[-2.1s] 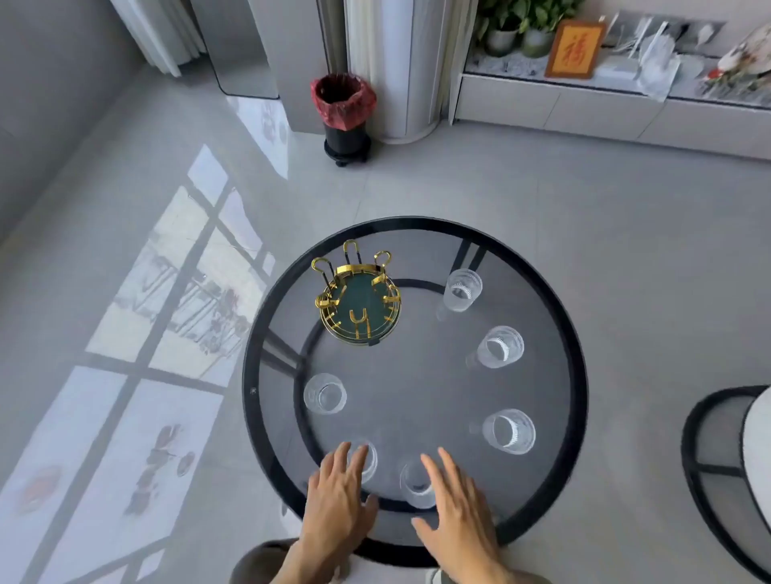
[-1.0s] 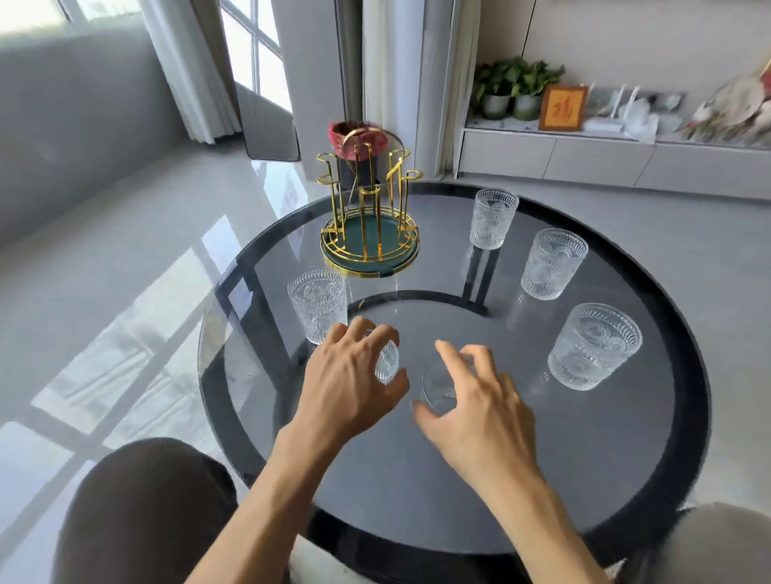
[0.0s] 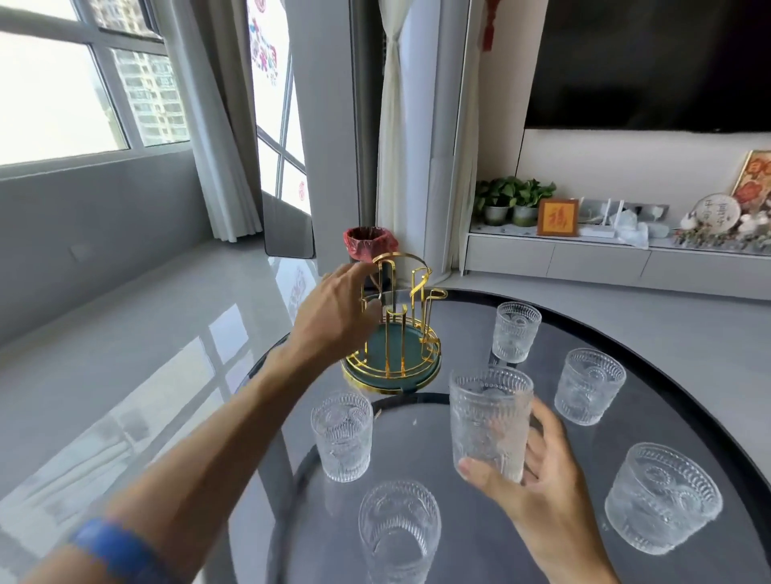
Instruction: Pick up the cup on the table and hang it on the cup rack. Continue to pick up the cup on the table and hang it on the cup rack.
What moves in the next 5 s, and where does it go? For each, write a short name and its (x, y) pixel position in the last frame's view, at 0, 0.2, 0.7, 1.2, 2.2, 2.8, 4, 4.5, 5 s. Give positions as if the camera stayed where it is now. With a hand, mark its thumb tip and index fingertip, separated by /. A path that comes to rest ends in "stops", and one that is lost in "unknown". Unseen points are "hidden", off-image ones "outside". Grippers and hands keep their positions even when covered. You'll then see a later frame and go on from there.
clear ribbed glass cup: (490, 424) (473, 379) (456, 307) (392, 332) (398, 331) stops
clear ribbed glass cup: (343, 436) (343, 436) (343, 436) (343, 436) (351, 430) (384, 381) (453, 276) (440, 311) (441, 320)
left hand: (377, 299)/(375, 265) (384, 276)/(382, 239) (370, 283)/(393, 249) (361, 286)/(393, 246) (374, 441)/(339, 379) (411, 407)/(366, 340) (394, 279)/(398, 249) (395, 273)/(401, 246) (422, 280)/(404, 245)
right hand: (461, 475)/(505, 396) (466, 418)/(494, 369) (472, 303)/(490, 294) (380, 328)/(389, 302) (424, 426)/(419, 415) (419, 348)/(406, 357) (439, 280)/(459, 250) (428, 318)/(439, 291) (441, 337)/(458, 280)

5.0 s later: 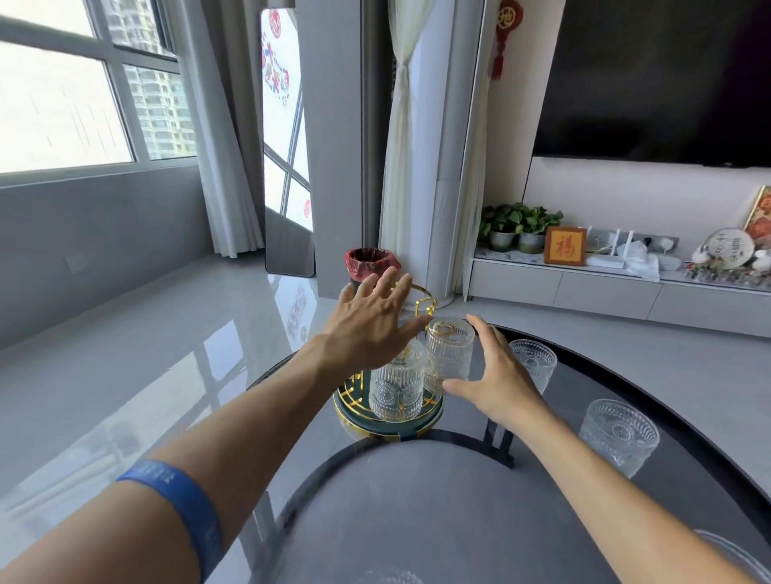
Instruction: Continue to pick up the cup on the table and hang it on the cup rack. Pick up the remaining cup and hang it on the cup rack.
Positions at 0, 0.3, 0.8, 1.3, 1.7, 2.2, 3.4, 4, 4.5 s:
clear ribbed glass cup: (392, 577) (392, 577) outside (438, 452) (442, 378) (334, 314) (344, 356) (352, 362) (352, 362)
left hand: (426, 318)/(407, 276) (413, 423)/(400, 366) outside/(435, 571) (485, 533)/(418, 433) (463, 441)/(427, 351) (356, 343)/(312, 302) (357, 402)/(326, 353) (524, 571)/(495, 454) outside/(529, 488)
right hand: (446, 383)/(467, 317) (482, 448)/(490, 375) (477, 553)/(478, 488) (490, 471)/(463, 464) (454, 372)/(466, 353) (378, 295)/(386, 277) (397, 314)/(390, 285) (574, 564)/(568, 502) (625, 573)/(690, 511)

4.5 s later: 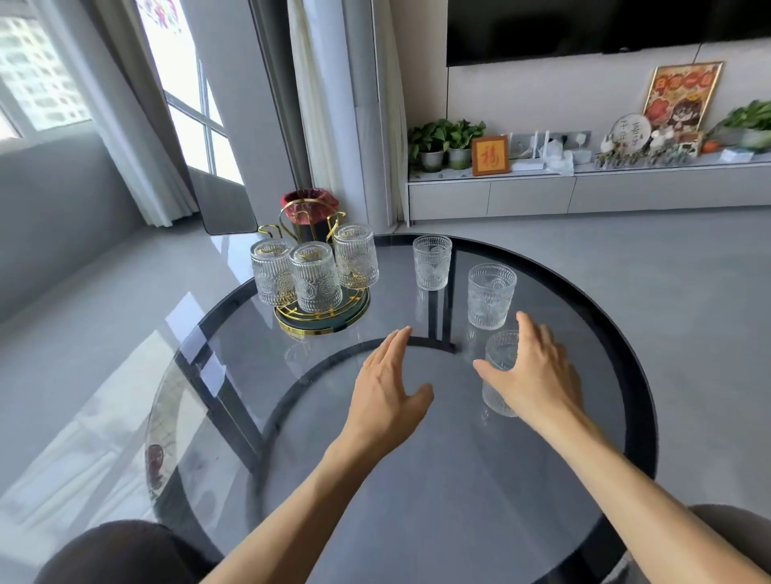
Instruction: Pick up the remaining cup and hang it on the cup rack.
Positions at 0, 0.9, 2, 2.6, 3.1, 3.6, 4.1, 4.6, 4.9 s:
clear ribbed glass cup: (506, 371) (225, 235) (263, 231) stops
clear ribbed glass cup: (490, 295) (490, 295) (490, 295) (490, 295) (490, 295) (490, 295) (441, 303) (351, 293) (373, 251)
left hand: (430, 382)/(409, 325) (226, 218)/(223, 231) (280, 243)/(263, 221) (229, 250)/(208, 219) (409, 352)/(392, 312) (418, 358)/(400, 332) (415, 358)/(382, 314) (349, 322)/(340, 305) (315, 253)/(319, 241)
right hand: (475, 362)/(519, 317) (294, 214)/(300, 215) (287, 203)/(291, 209) (307, 224)/(304, 191) (434, 322)/(434, 290) (470, 308)/(522, 287) (416, 307)/(440, 294) (337, 304)/(339, 285) (350, 246)/(380, 238)

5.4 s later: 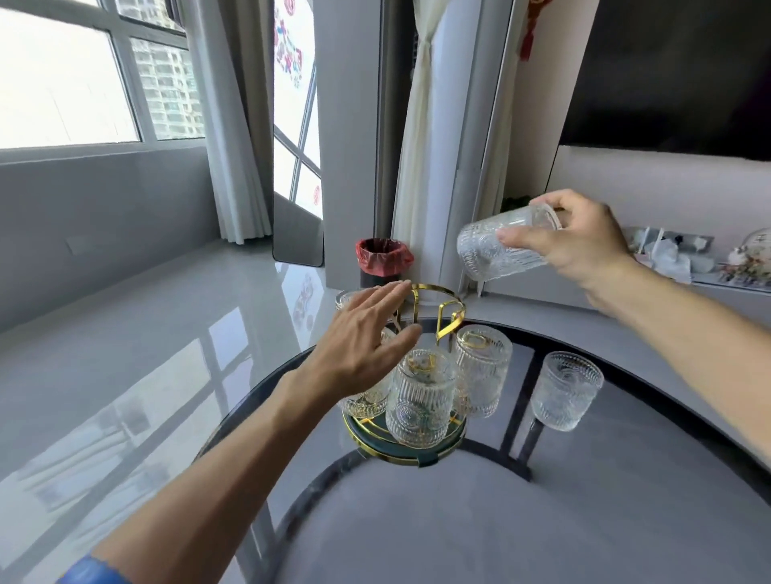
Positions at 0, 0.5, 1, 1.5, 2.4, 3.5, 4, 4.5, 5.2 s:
clear ribbed glass cup: (508, 242) (465, 301) (455, 320) (460, 313) (460, 313) (460, 313) (460, 313) hidden hidden
clear ribbed glass cup: (565, 390) (565, 390) (565, 390) (565, 390) (565, 390) (562, 539) (476, 477) (384, 251) (406, 287)
left hand: (417, 323)/(407, 279) (402, 310)/(409, 279) (397, 305)/(411, 280) (426, 332)/(413, 282) (537, 551)/(512, 472) outside/(521, 486) (491, 493)/(447, 427) (411, 256)/(372, 202) (419, 278)/(418, 243)
right hand: (496, 231)/(524, 207) (463, 312)/(469, 278) (457, 329)/(450, 304) (503, 332)/(492, 322) (592, 449)/(638, 385) (526, 517)/(542, 459) (515, 445)/(501, 392) (425, 312)/(434, 269) (434, 318)/(433, 270)

